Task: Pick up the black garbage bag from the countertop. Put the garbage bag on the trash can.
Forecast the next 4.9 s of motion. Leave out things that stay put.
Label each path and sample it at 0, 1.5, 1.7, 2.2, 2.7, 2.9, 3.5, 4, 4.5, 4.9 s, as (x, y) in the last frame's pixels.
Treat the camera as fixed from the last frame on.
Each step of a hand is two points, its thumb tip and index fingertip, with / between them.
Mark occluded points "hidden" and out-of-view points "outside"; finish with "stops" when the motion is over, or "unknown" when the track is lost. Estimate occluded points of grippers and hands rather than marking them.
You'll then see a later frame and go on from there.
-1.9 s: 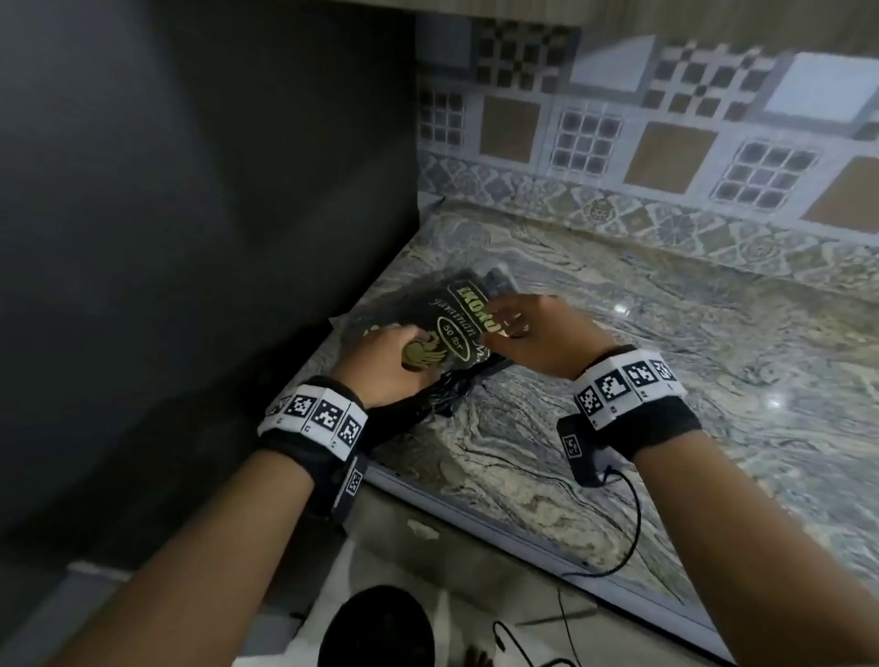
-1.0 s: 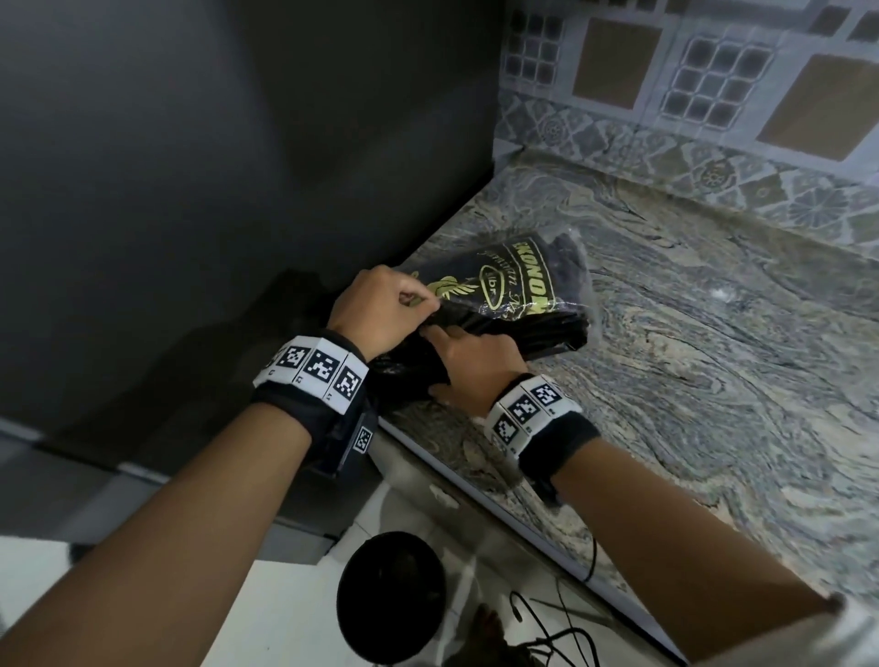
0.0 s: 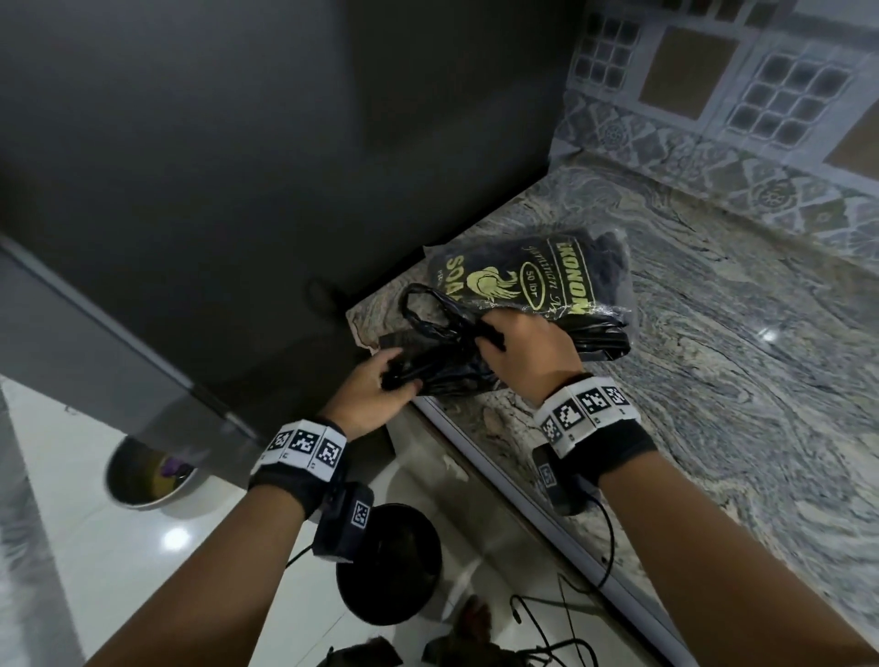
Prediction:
black garbage bag: (442, 355) (457, 457) (415, 498) (250, 592) (247, 574) (254, 584) (298, 600) (334, 571) (361, 568) (372, 569)
left hand: (422, 381)/(411, 353) (382, 397)/(388, 401) (343, 411)/(351, 418) (157, 529)/(168, 506) (108, 585)/(116, 581) (130, 601)/(142, 595) (189, 624)/(207, 615) (270, 619)/(279, 594) (329, 618)/(333, 613) (327, 613)/(329, 625)
right hand: (480, 337)/(478, 328) (412, 447)/(412, 420) (380, 482)/(390, 425) (266, 502)/(278, 491) (345, 501)/(342, 497) (329, 507)/(353, 523) (331, 542)/(356, 502) (363, 536)/(382, 513) (381, 531)/(395, 539) (412, 532)/(418, 534)

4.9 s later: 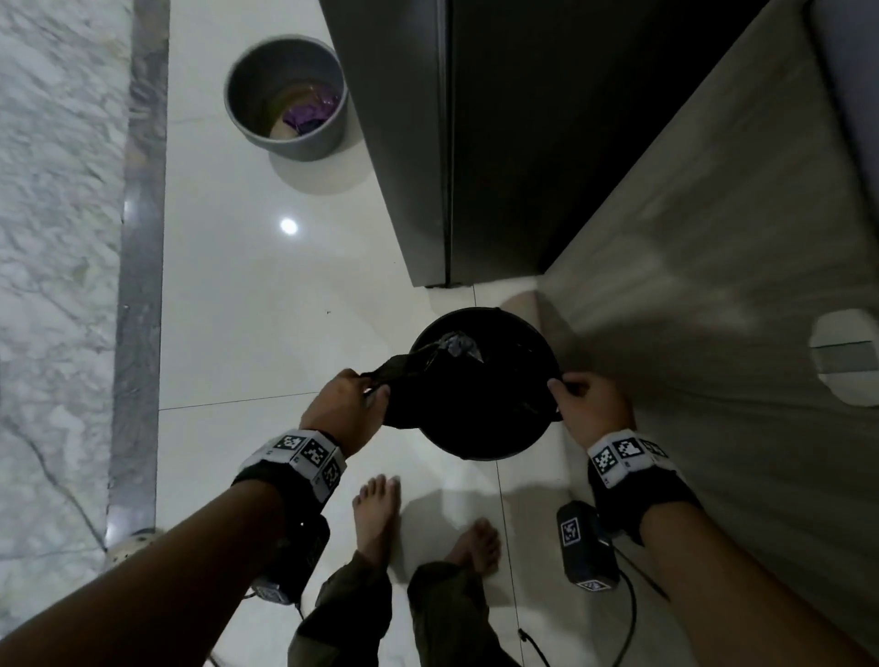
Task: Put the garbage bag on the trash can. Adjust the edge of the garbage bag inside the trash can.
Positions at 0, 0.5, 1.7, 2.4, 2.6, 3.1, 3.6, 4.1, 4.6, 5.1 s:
black garbage bag: (467, 382) (475, 377) (471, 389) (480, 374) (480, 375) (483, 371) (475, 347) (474, 344) (476, 364) (477, 378)
left hand: (384, 388)/(379, 402) (406, 369)/(393, 367) (402, 370)/(400, 380) (412, 354)/(410, 356) (414, 356)/(408, 354) (407, 355)/(411, 350) (412, 354)/(405, 310) (421, 325)/(413, 322) (415, 387)/(406, 371) (417, 436)/(435, 410)
right hand: (551, 380)/(553, 386) (548, 370)/(549, 369) (547, 390)/(532, 393) (554, 351)/(563, 377) (544, 359)/(553, 369) (550, 348)/(553, 348) (538, 329)/(552, 337) (531, 315)/(540, 339) (540, 385)/(552, 366) (522, 439)/(525, 417)

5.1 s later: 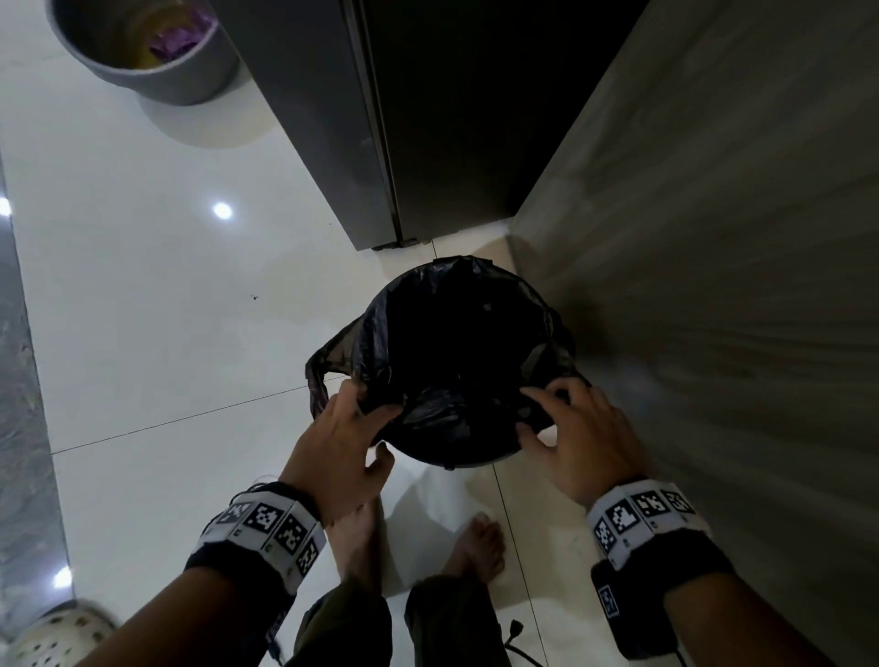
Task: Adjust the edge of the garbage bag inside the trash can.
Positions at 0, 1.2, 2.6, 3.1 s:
black garbage bag: (453, 358) (452, 366) (445, 376) (453, 375)
left hand: (381, 451)/(401, 409) (422, 482)/(424, 479) (464, 410)/(455, 372) (426, 378)/(409, 335)
right hand: (525, 431)/(524, 398) (512, 443)/(522, 446) (461, 355)/(440, 343) (514, 319)/(514, 281)

